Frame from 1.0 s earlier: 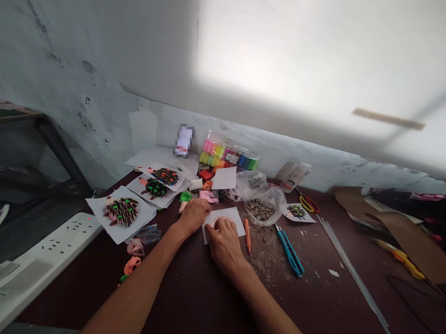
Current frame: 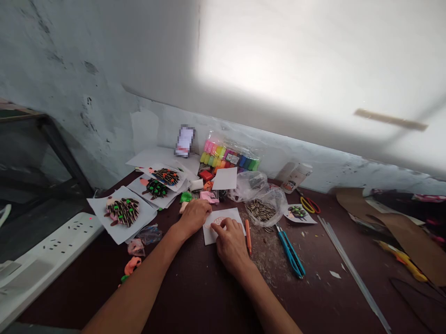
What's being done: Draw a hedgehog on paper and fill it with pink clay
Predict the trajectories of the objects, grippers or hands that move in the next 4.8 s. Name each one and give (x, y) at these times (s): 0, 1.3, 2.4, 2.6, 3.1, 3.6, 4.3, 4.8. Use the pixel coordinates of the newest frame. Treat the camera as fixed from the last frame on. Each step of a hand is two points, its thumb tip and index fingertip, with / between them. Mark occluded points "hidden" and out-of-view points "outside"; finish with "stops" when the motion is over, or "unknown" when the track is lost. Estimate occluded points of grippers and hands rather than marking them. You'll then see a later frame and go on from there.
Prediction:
right hand: (221, 234)/(210, 226) (218, 236)/(210, 231) (217, 234)/(211, 229) (217, 233)/(211, 229) (220, 232)/(211, 226) (222, 235)/(209, 226) (212, 237)/(204, 235) (213, 235)/(209, 233)

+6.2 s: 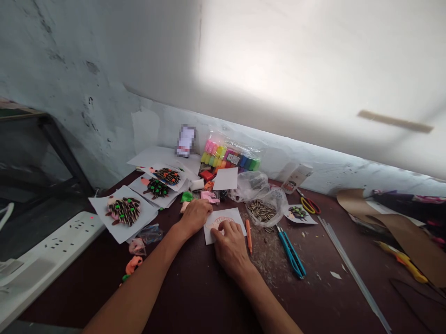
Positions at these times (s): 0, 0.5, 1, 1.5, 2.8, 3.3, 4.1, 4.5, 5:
right hand: (216, 235)/(212, 233) (217, 233)/(213, 228) (218, 234)/(213, 227) (220, 234)/(211, 227) (222, 232)/(214, 225) (218, 234)/(211, 229) (222, 232)/(213, 224) (220, 234)/(211, 227) (217, 234)/(214, 231)

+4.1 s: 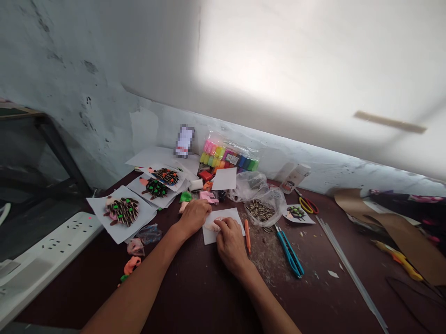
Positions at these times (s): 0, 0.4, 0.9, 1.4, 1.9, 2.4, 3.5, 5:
right hand: (221, 232)/(212, 224) (219, 234)/(209, 227) (216, 234)/(212, 231) (219, 235)/(211, 228) (216, 236)/(212, 237) (216, 237)/(207, 231) (223, 232)/(215, 230) (220, 238)/(215, 239)

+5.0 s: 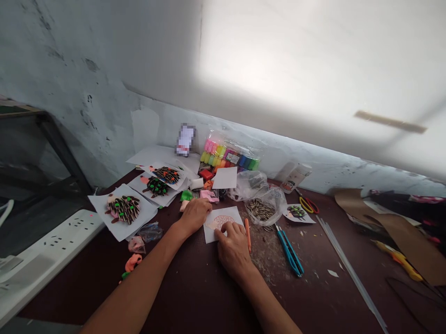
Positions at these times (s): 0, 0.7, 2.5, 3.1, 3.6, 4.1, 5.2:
left hand: (208, 209)/(209, 214) (208, 209)/(210, 213) (222, 204)/(224, 204) (223, 205)/(225, 206) (203, 210)/(206, 210) (206, 209)/(208, 211) (201, 225)/(212, 212)

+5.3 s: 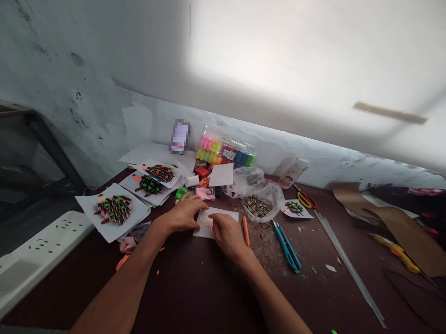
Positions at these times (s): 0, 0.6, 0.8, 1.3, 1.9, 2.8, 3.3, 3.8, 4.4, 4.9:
right hand: (214, 222)/(205, 218) (208, 228)/(198, 221) (207, 229)/(198, 221) (208, 227)/(200, 217) (207, 228)/(199, 218) (207, 230)/(199, 220) stops

